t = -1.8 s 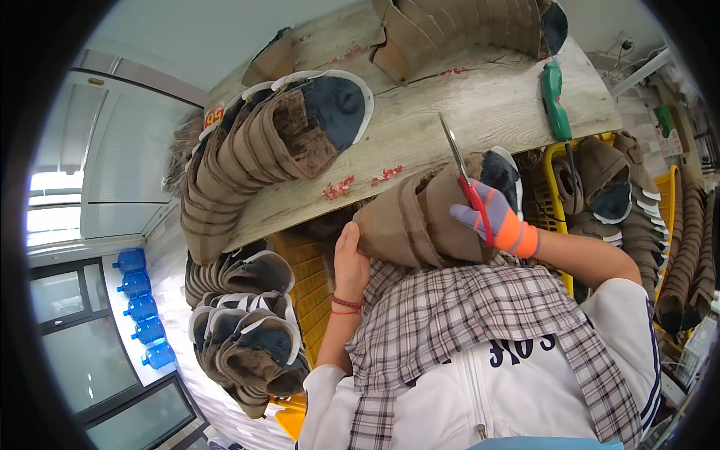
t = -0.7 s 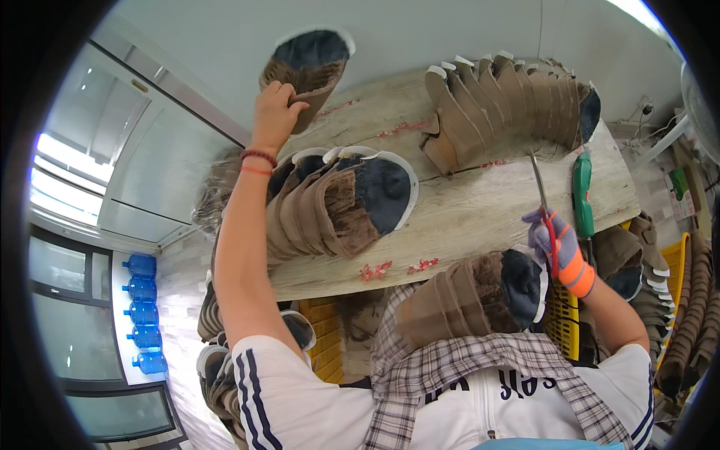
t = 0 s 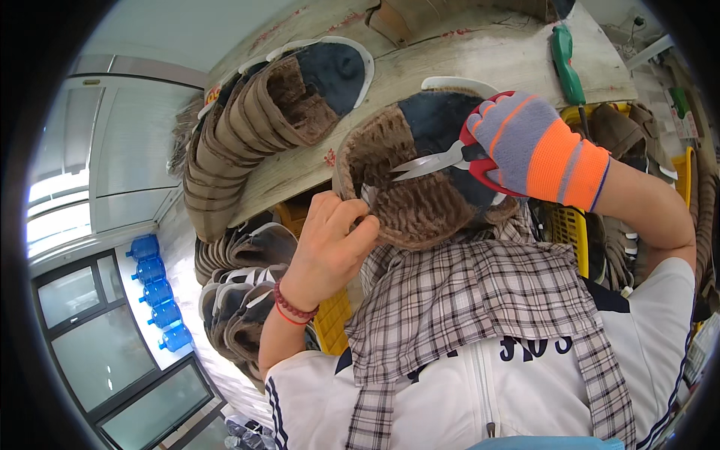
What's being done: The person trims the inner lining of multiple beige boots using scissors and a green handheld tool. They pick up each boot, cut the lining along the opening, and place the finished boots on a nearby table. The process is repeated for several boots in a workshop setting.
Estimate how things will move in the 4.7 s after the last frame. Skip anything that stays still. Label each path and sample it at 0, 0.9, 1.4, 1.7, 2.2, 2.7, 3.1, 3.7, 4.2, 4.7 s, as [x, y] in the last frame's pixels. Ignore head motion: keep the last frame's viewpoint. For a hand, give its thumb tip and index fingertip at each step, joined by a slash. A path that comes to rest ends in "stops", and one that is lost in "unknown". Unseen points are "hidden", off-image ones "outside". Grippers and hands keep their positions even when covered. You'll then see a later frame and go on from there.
red-handled scissors: [461, 155] [442, 150] [440, 159] [441, 165] [436, 178] [467, 140] [469, 139] [443, 174] [446, 169] [483, 135]
beige fur-lined boot upper: [414, 171] [416, 173] [406, 168] [406, 175] [400, 180] [408, 184] [409, 177] [403, 178] [402, 178] [415, 168]
left hand: [371, 238]/[373, 227] [385, 248]/[391, 231] [338, 190]/[354, 185] [361, 208]/[366, 194] [360, 220]/[360, 202] [352, 213]/[358, 199] [361, 213]/[366, 195] [357, 215]/[360, 198] [352, 210]/[355, 194] [347, 192]/[347, 181]
right hand: [485, 158]/[485, 133] [460, 151]/[466, 134] [467, 162]/[468, 144] [467, 171]/[470, 149] [467, 174]/[463, 153] [485, 166]/[489, 124] [485, 152]/[489, 125] [468, 170]/[466, 150] [472, 167]/[470, 148] [509, 144]/[503, 116]

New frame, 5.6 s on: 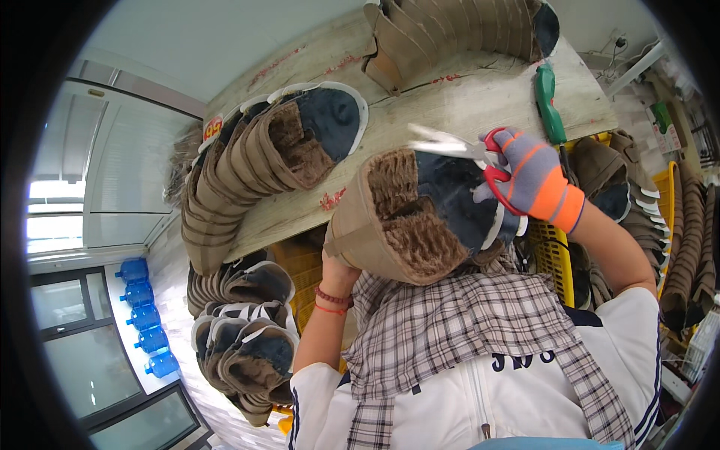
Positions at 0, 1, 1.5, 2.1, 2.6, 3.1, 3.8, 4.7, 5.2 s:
red-handled scissors: [479, 154] [478, 183] [529, 127] [503, 4] [522, 22] [272, 137] [273, 43] [465, 114] [488, 119]
short stack of beige boot uppers: [503, 242] [451, 225] [449, 222] [449, 222] [449, 222] [449, 222] [449, 222] [449, 224] [462, 211]
beige fur-lined boot upper: [407, 214] [383, 235] hidden hidden hidden hidden hidden hidden hidden
long stack of beige boot uppers: [257, 157] [257, 157] [257, 157] [257, 157] [257, 157] [241, 173] [246, 81] [247, 68] [247, 68]
long stack of beige boot uppers: [456, 32] [456, 32] [456, 32] outside stops
left hand: [340, 223]/[345, 207] [372, 239]/[380, 223] [346, 205]/[342, 196] [377, 30]/[379, 37] [357, 95]/[353, 80] [192, 254]/[195, 249] [197, 159]/[191, 157] [372, 259]/[377, 237] [390, 280]/[396, 231]
right hand: [480, 190]/[488, 143] [460, 225]/[450, 199] [523, 122]/[515, 123] outside/[493, 7] [513, 12]/[512, 16] [266, 165]/[277, 150] [273, 59]/[280, 45] [482, 115]/[488, 105] [448, 283]/[455, 246]

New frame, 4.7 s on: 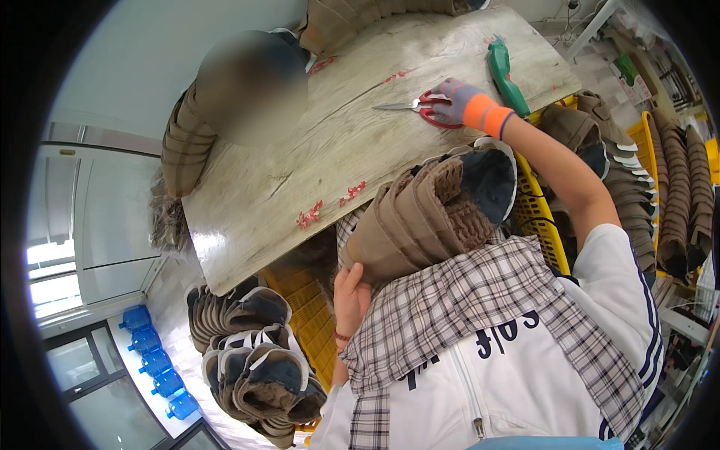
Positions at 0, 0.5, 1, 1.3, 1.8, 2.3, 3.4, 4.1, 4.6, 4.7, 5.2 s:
red-handled scissors: [419, 107] [447, 103] stops
green electric cutter: [503, 77] [503, 77] [503, 77] [503, 77] [503, 77] [503, 77] [512, 103] [486, 137] [477, 137] [473, 135] [445, 123]
short stack of beige boot uppers: [425, 216] [433, 202] [290, 132] [274, 140] [262, 156] stops
beige fur-lined boot upper: [581, 153] [581, 153] [581, 153] [581, 153] [586, 157] [570, 94] [360, 105] [372, 113] [355, 92] [348, 81] [341, 72]
beige fur-lined boot upper: [564, 127] [564, 127] [564, 127] [564, 127] [560, 130] [522, 103] [330, 162] [332, 169] [330, 166] [331, 161] [329, 159]
left hand: [357, 265]/[358, 243] [374, 281]/[372, 234] [268, 204]/[254, 190] [242, 222]/[243, 212] [238, 248]/[232, 243] [477, 162]/[467, 129] [277, 177]/[288, 156] [283, 179]/[294, 162] [283, 185]/[291, 157] [292, 190]/[292, 157] [331, 190]/[308, 157]
right hand: [435, 104]/[440, 94] [429, 272]/[429, 236] [343, 165]/[349, 145] [553, 97]/[550, 97] [555, 128]/[565, 134] [527, 142]/[531, 111] [517, 135]/[533, 85] [500, 167]/[506, 112] [494, 172]/[497, 114] [488, 170]/[491, 115] [461, 163]/[461, 110]

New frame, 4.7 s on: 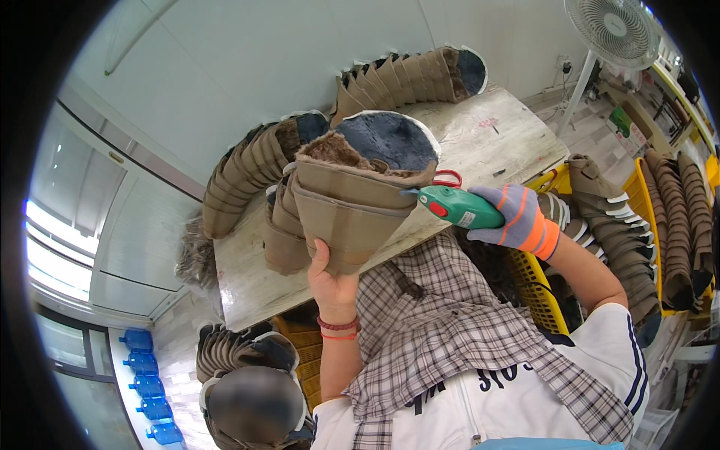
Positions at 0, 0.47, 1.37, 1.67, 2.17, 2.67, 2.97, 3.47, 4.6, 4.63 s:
green electric cutter: [460, 207] [437, 198] [432, 183] [440, 183] [482, 191] [497, 180] [491, 175] [443, 194] [405, 207] [405, 207]
beige fur-lined boot upper: [366, 163] [360, 157] [376, 157] [322, 96] [406, 142] [431, 144] [414, 148] stops
beige fur-lined boot upper: [349, 225] [347, 223] [335, 186] [349, 187] [380, 167] [419, 152] [372, 128] [311, 184] [301, 187] [300, 187]
left hand: [316, 243]/[319, 218] [347, 247]/[332, 219] [370, 250]/[373, 237] [377, 262]/[380, 245] [391, 230]/[392, 218] [407, 197]/[404, 189] [349, 155]/[348, 161] [254, 199]/[263, 188] [279, 227]/[276, 198] [281, 227]/[277, 198]
right hand: [473, 236]/[474, 190] [449, 230]/[450, 187] [437, 213]/[448, 193] [439, 189]/[443, 196] [482, 196]/[484, 201] [494, 182]/[497, 193] [490, 180]/[492, 186] [455, 218]/[462, 174] [418, 243]/[419, 193] [418, 242]/[418, 192]

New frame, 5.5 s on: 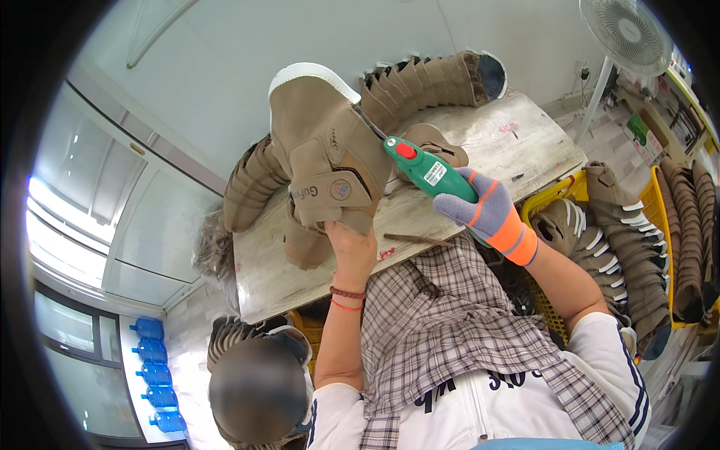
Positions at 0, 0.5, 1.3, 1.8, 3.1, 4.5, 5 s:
green electric cutter: [430, 172] [451, 169] [490, 152] stops
beige fur-lined boot upper: [326, 152] [352, 153] [379, 170] [391, 173] [354, 199] stops
nested pair of beige boot uppers: [556, 225] [556, 225] [556, 225] [556, 225] [556, 225] [549, 193] [415, 177]
nested pair of beige boot uppers: hidden hidden hidden hidden [570, 216] [612, 186] [454, 117]
left hand: [367, 218]/[365, 199] [383, 231]/[389, 208] [400, 228]/[386, 210] [409, 249]/[407, 232] [349, 262]/[348, 250] [522, 249]/[505, 226] [423, 230]/[410, 212]
right hand: [437, 203]/[442, 180] [457, 182]/[457, 185] [487, 168]/[504, 164] [470, 155]/[471, 155] [564, 246]/[562, 246] [597, 231]/[598, 214] [472, 166]/[466, 148]

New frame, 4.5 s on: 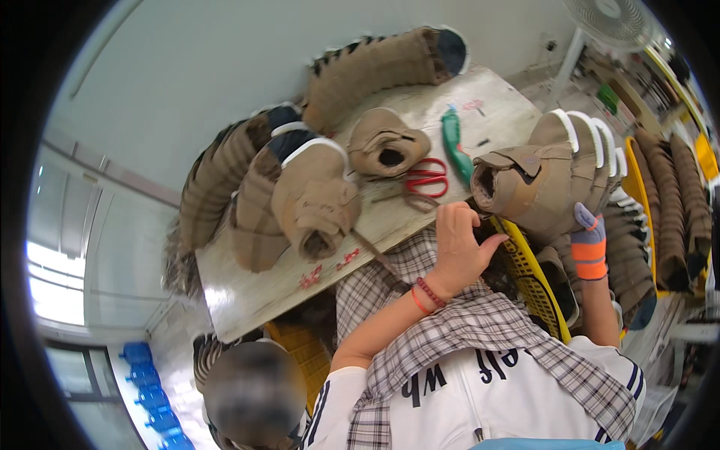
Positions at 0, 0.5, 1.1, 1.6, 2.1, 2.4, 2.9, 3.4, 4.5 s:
green electric cutter: [453, 144] [453, 144] [453, 144] [453, 144] [456, 135] [488, 139] [450, 185] [441, 215] [390, 205]
nested pair of beige boot uppers: [526, 180] [386, 170] [403, 130] [381, 112] [256, 201] [294, 190] [300, 206] [320, 208] [303, 197]
nested pair of beige boot uppers: [594, 169] [419, 106] [439, 81] [484, 65] [485, 95] stops
left hand: [499, 239]/[480, 217] [391, 228]/[376, 209] [398, 165]/[395, 147] [370, 163]/[361, 143] [221, 252]/[224, 226] [227, 256]/[231, 233] [247, 253]/[252, 232] [259, 249]/[267, 227] [315, 262]/[292, 240]
right hand: [577, 214]/[577, 195] [440, 156]/[433, 136] [461, 121]/[452, 108] [523, 78]/[521, 67] [452, 138]/[472, 119] [460, 154]/[469, 149] [462, 209]/[469, 164] [459, 235]/[462, 182] [410, 236]/[414, 185]

